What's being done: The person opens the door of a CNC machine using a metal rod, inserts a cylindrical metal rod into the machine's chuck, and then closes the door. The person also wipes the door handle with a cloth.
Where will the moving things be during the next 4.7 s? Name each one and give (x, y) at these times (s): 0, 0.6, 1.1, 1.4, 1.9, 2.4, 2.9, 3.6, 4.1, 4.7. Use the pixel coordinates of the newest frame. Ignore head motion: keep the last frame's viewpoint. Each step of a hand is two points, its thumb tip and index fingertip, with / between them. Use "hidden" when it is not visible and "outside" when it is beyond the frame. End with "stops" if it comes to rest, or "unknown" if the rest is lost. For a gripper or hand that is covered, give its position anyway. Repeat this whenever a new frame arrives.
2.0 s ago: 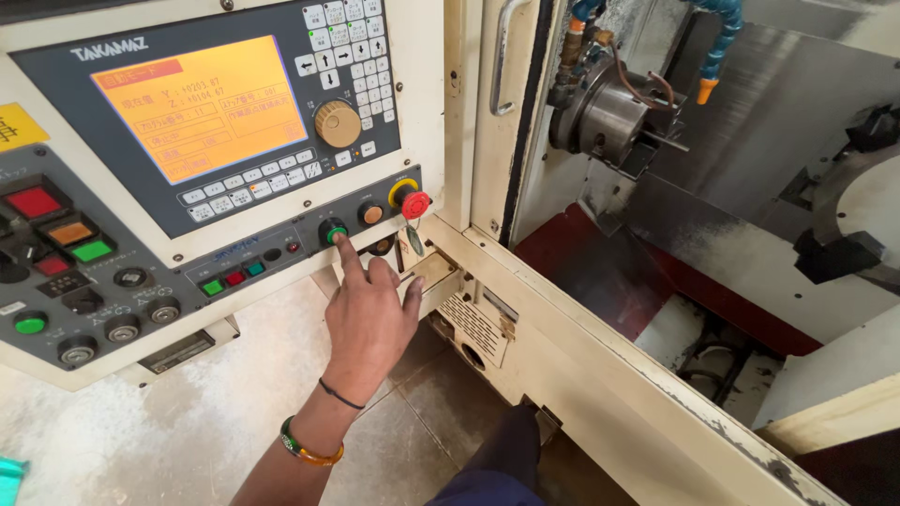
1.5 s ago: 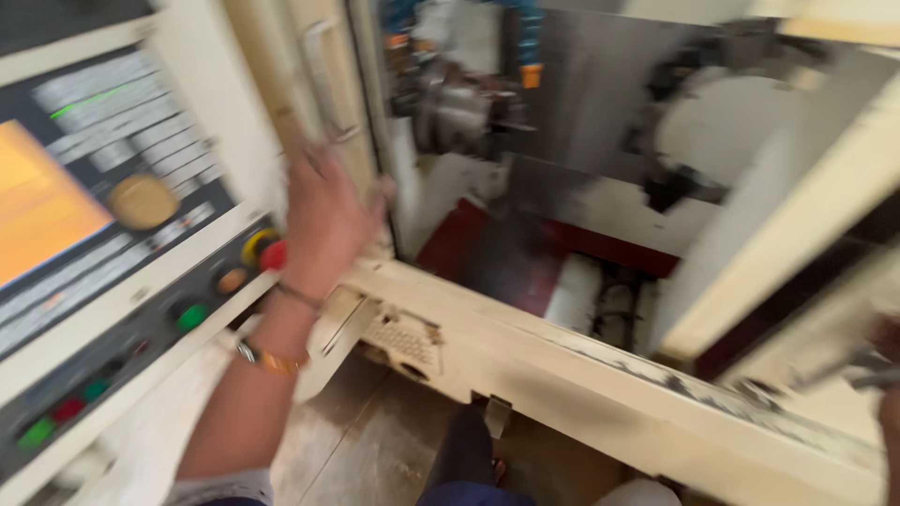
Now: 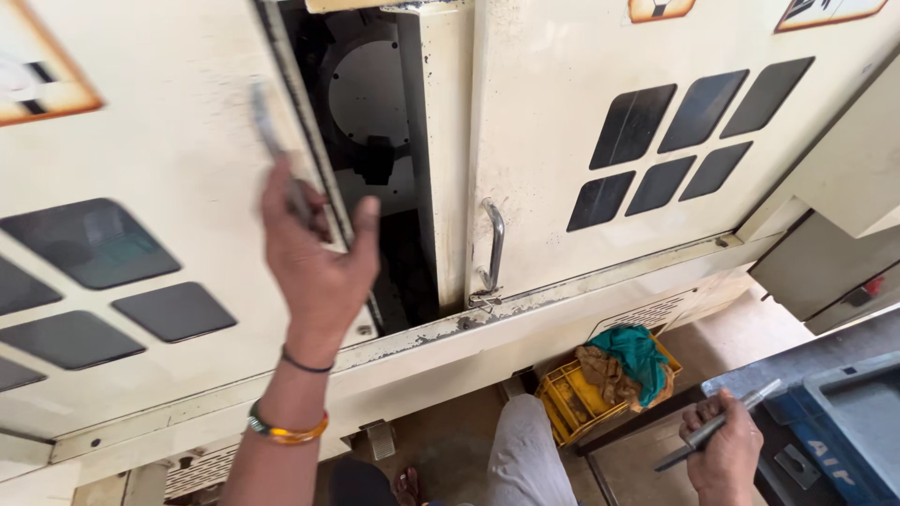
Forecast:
cream sliding machine door with windows and long handle: (134, 211) (213, 202) (333, 228) (341, 233) (346, 255) (352, 264) (350, 273) (350, 275) (318, 200) (174, 206)
cylindrical steel rod: (719, 424) (681, 419) (751, 440) (819, 409) (782, 401) outside outside (895, 413) stops
light green patterned cloth: hidden outside outside outside outside outside outside outside outside (602, 316)
left hand: (371, 201)/(292, 162) (495, 240)/(468, 163) (460, 231)/(478, 191) (460, 234)/(475, 203) (448, 241)/(460, 218) (448, 241)/(454, 223) (452, 241)/(460, 222) (450, 248)/(457, 226) (486, 243)/(492, 216) (502, 346)/(508, 290)
right hand: (726, 390)/(717, 408) (702, 387)/(700, 374) (773, 411)/(805, 406) (803, 381)/(815, 392) (759, 381)/(760, 393) (867, 410)/(892, 428) outside outside outside (565, 408)/(558, 336)

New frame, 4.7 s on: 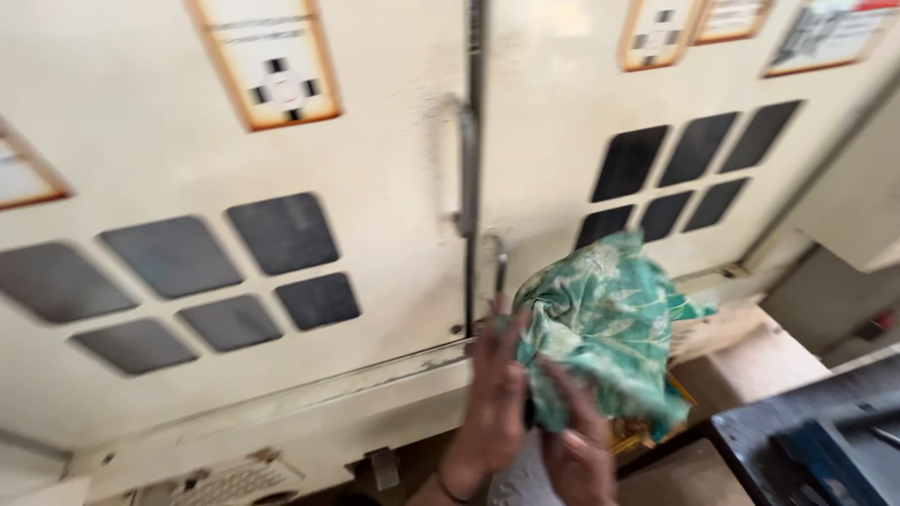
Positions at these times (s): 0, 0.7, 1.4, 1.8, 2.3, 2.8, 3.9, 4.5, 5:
light green patterned cloth: (605, 335) (468, 431) (476, 448) (575, 413) (450, 444) (511, 453) (517, 468) (479, 442) (611, 464)
left hand: (511, 361)/(518, 309) (429, 416)/(468, 414) (517, 490)/(523, 446) (386, 404)/(464, 374) (411, 426)/(456, 377) (491, 444)/(496, 368) (512, 428)/(512, 421) (448, 398)/(462, 395) outside/(589, 442)
right hand: (573, 425)/(566, 356) (478, 496)/(535, 364) (532, 421)/(513, 420) (618, 401)/(593, 366) (424, 486)/(460, 382) (495, 379)/(524, 335) (463, 469)/(481, 398) outside/(474, 443) (602, 480)/(618, 437)

